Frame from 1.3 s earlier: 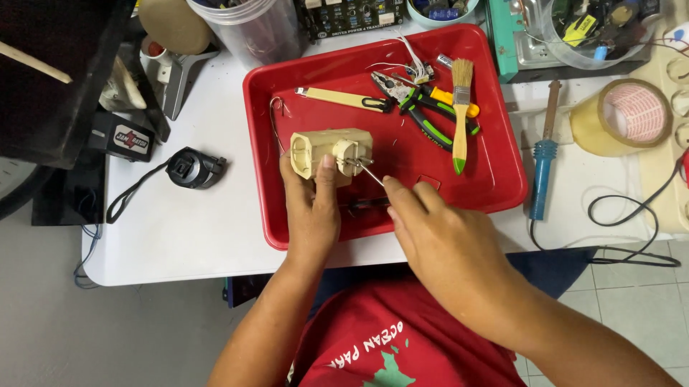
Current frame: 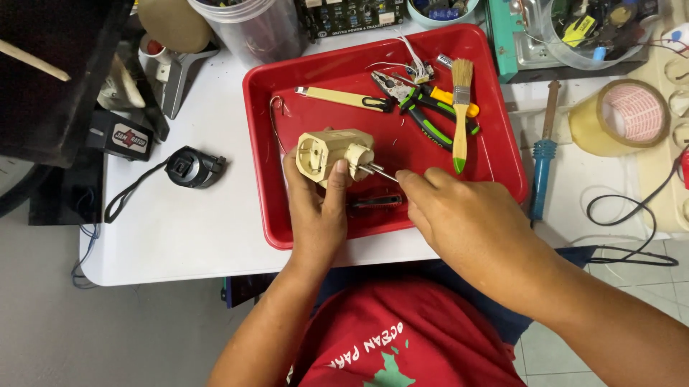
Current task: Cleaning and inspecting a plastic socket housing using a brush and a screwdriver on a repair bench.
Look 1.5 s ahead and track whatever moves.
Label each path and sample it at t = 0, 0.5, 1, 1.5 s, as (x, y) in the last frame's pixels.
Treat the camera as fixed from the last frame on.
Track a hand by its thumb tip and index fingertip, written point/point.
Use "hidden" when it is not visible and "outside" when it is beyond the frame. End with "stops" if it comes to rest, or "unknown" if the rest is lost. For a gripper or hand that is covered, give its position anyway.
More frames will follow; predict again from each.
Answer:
cream plastic socket housing: (334, 157) (340, 157) (344, 160) (355, 163)
thin metal screwdriver: (388, 176) (396, 179) (428, 155) hidden
left hand: (339, 163)/(317, 145) (347, 165)/(324, 139) (321, 154)/(331, 140) (319, 143)/(358, 153)
right hand: (412, 203)/(412, 191) (419, 197)/(403, 183) (458, 177)/(445, 167) (387, 181)/(367, 141)

